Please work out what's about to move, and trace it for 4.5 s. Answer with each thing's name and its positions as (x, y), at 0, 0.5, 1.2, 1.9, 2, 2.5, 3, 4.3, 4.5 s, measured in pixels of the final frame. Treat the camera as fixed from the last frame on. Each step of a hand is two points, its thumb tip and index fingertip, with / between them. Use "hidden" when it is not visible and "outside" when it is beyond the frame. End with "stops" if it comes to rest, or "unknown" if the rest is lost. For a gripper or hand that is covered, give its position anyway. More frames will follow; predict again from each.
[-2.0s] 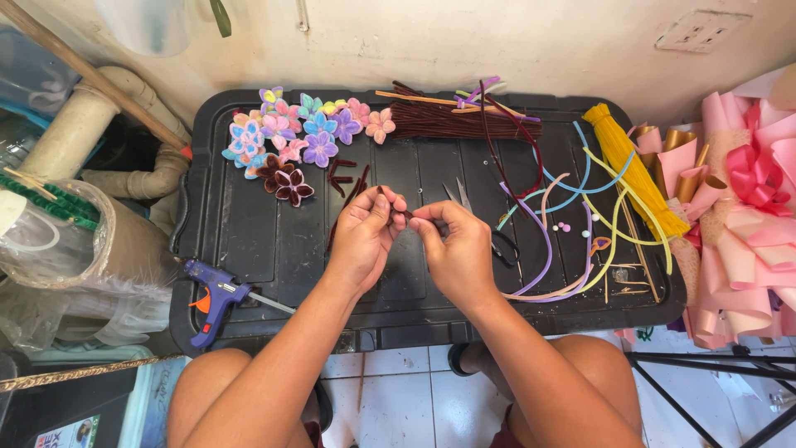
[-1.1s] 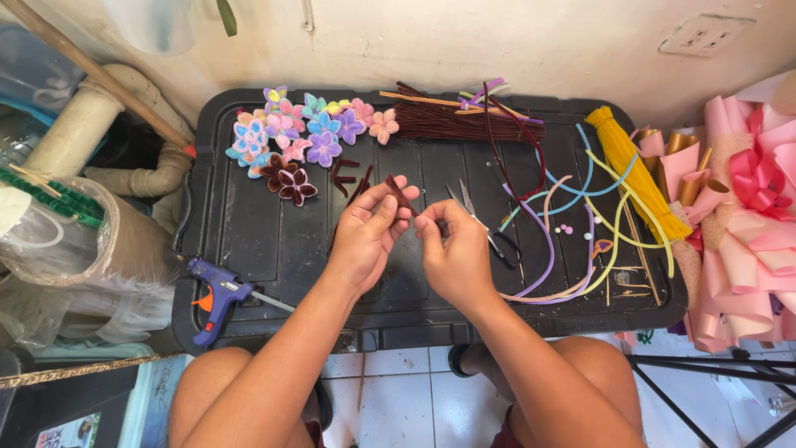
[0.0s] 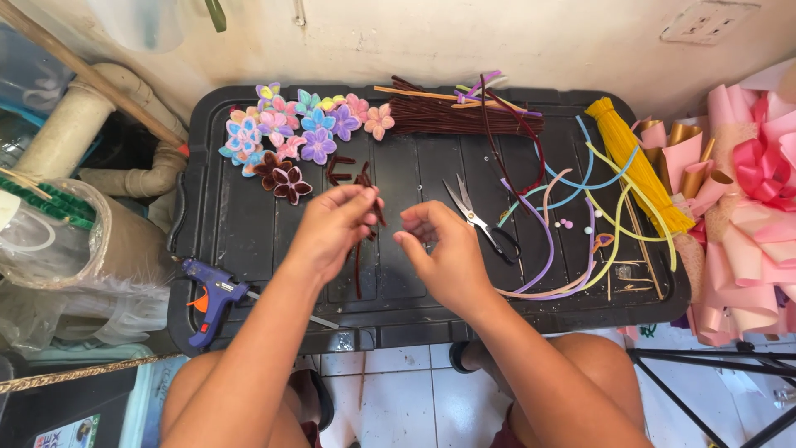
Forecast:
brown pipe cleaner piece: (374, 203) (388, 202) (390, 204) (412, 216) (414, 216) (401, 233) (410, 243) (389, 209) (390, 207)
left hand: (374, 191)/(374, 190) (385, 195)/(387, 200) (380, 191)/(388, 182) (407, 221)/(410, 215) (411, 225)/(414, 220) (397, 242)/(403, 245) (402, 248)/(413, 253) (391, 211)/(403, 210) (392, 209)/(404, 209)
right hand: (400, 236)/(404, 221) (395, 229)/(390, 226) (404, 227)/(400, 228) (424, 215)/(418, 217) (426, 214)/(420, 216) (407, 228)/(401, 225) (419, 240)/(417, 244) (403, 223)/(402, 242) (402, 221)/(401, 243)

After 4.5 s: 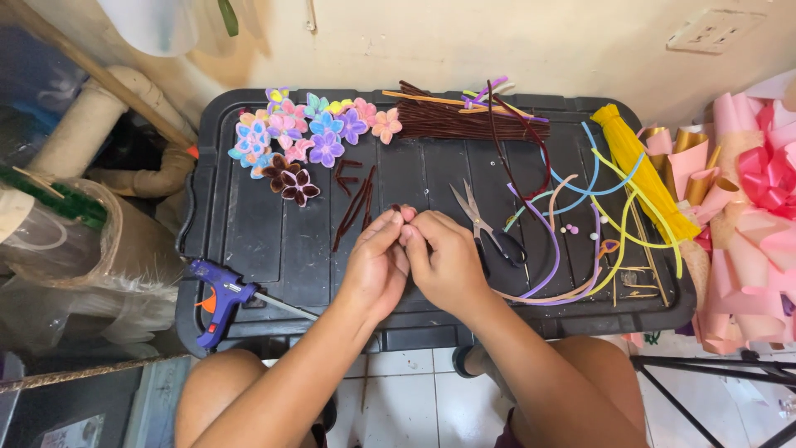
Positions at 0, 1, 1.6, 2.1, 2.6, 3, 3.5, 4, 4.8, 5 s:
brown pipe cleaner piece: (397, 210) (384, 195) (423, 209) (423, 222) (407, 230) stops
brown pipe cleaner piece: (362, 289) (362, 289) (362, 289) (362, 289) (362, 289) (365, 251) (382, 225) (393, 216) (409, 214) (400, 218)
left hand: (399, 213)/(411, 213) (383, 192)/(389, 190) (430, 215)/(425, 212) (414, 209)/(419, 213) (354, 199)/(346, 178) (360, 247)/(351, 240) (366, 200)/(365, 209) (376, 201)/(374, 209) (378, 201)/(397, 201) (355, 196)/(377, 188)
right hand: (409, 225)/(408, 246) (447, 187)/(406, 208) (426, 209)/(423, 197) (443, 217)/(437, 217) (421, 268)/(421, 250) (412, 278)/(409, 262) (415, 252)/(412, 242) (425, 238)/(419, 235) (428, 228)/(420, 220) (433, 233)/(427, 233)

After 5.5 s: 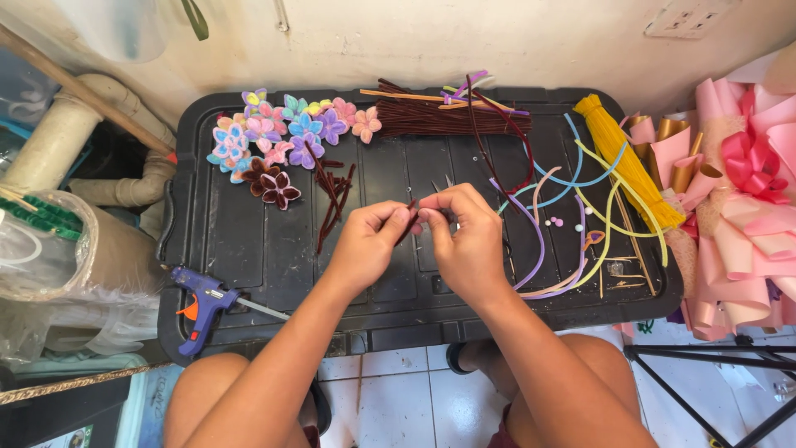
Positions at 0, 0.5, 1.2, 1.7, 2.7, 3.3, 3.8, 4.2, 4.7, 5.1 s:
brown pipe cleaner piece: (409, 219) (404, 213) (401, 217) (410, 220) (389, 204) (380, 204) (386, 212) (402, 204) (401, 213) (396, 233)
left hand: (408, 208)/(424, 220) (405, 211)/(411, 242) (400, 217)/(404, 241) (409, 223)/(412, 221) (386, 192)/(395, 190) (372, 185)/(379, 184) (374, 191)/(391, 198) (401, 204)/(411, 208) (402, 211)/(414, 216) (401, 237)/(412, 239)
right hand: (426, 207)/(423, 207) (420, 207)/(417, 202) (408, 219)/(404, 210) (422, 218)/(421, 221) (403, 228)/(402, 222) (404, 218)/(404, 223) (406, 219)/(407, 221) (420, 200)/(415, 201) (415, 206)/(410, 199) (404, 230)/(405, 233)

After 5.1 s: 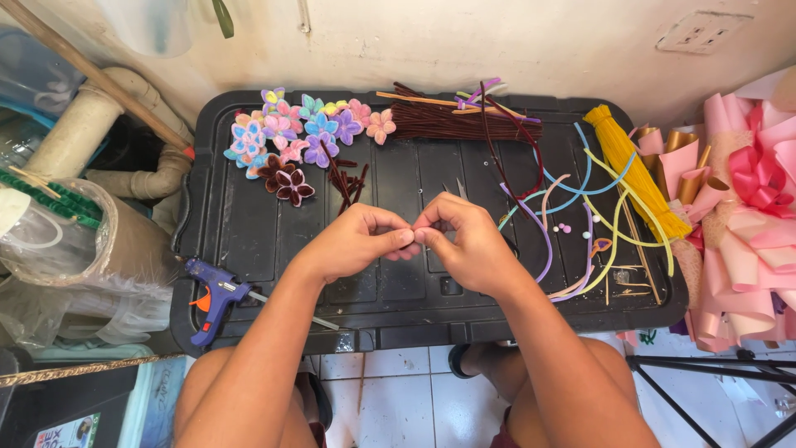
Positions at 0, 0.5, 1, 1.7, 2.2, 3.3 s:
brown pipe cleaner piece: (413, 231) (423, 236) (421, 208) (399, 208) (410, 202) (428, 209)
left hand: (414, 237)/(424, 240) (427, 240)/(434, 248) (418, 217)/(426, 223) (401, 213)/(412, 209) (411, 199)/(420, 208) (428, 208)/(444, 213)
right hand: (417, 230)/(418, 233) (424, 225)/(427, 236) (430, 208)/(429, 216) (400, 228)/(405, 242) (411, 224)/(401, 234) (426, 225)/(424, 255)

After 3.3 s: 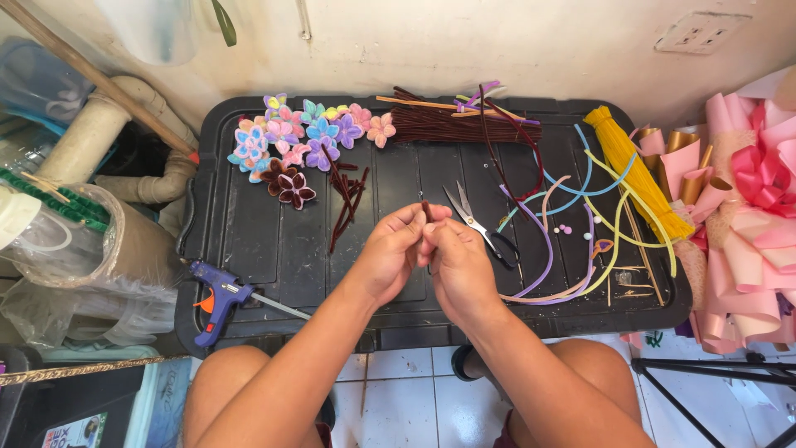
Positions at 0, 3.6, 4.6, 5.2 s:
left hand: (426, 209)/(442, 214) (747, 420)/(708, 439) (412, 213)/(416, 201) (415, 207)/(418, 201)
right hand: (425, 226)/(423, 255) (430, 204)/(427, 206) (431, 197)/(430, 199) (425, 200)/(420, 192)

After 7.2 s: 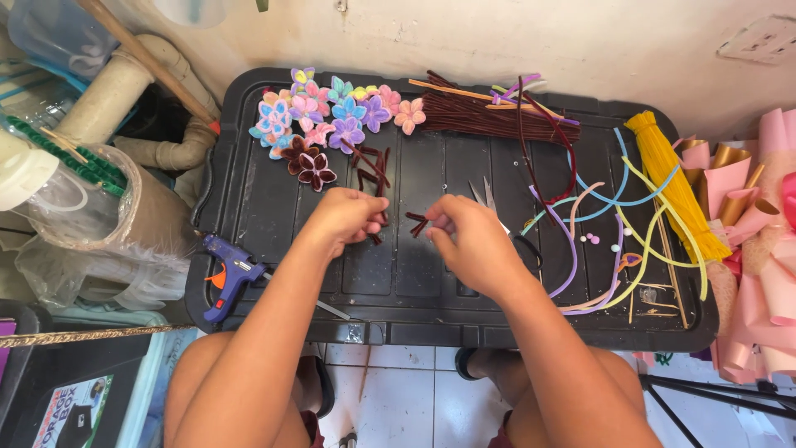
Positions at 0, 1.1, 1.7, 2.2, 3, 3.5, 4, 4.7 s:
brown pipe cleaner piece: (368, 168) (435, 207) (430, 188) (424, 190) (427, 206) (440, 208) (423, 239) (414, 194)
left hand: (383, 205)/(382, 213) (425, 186)/(439, 189) (426, 191)/(440, 212) (419, 188)/(432, 211) (423, 203)/(434, 220) (431, 208)/(440, 209) (428, 221)/(443, 235) (401, 173)/(421, 178)
right hand: (435, 235)/(428, 220) (455, 197)/(456, 200) (444, 188)/(440, 182) (434, 193)/(428, 185) (433, 205)/(427, 205) (446, 204)/(444, 212) (442, 205)/(439, 219) (427, 212)/(432, 205)

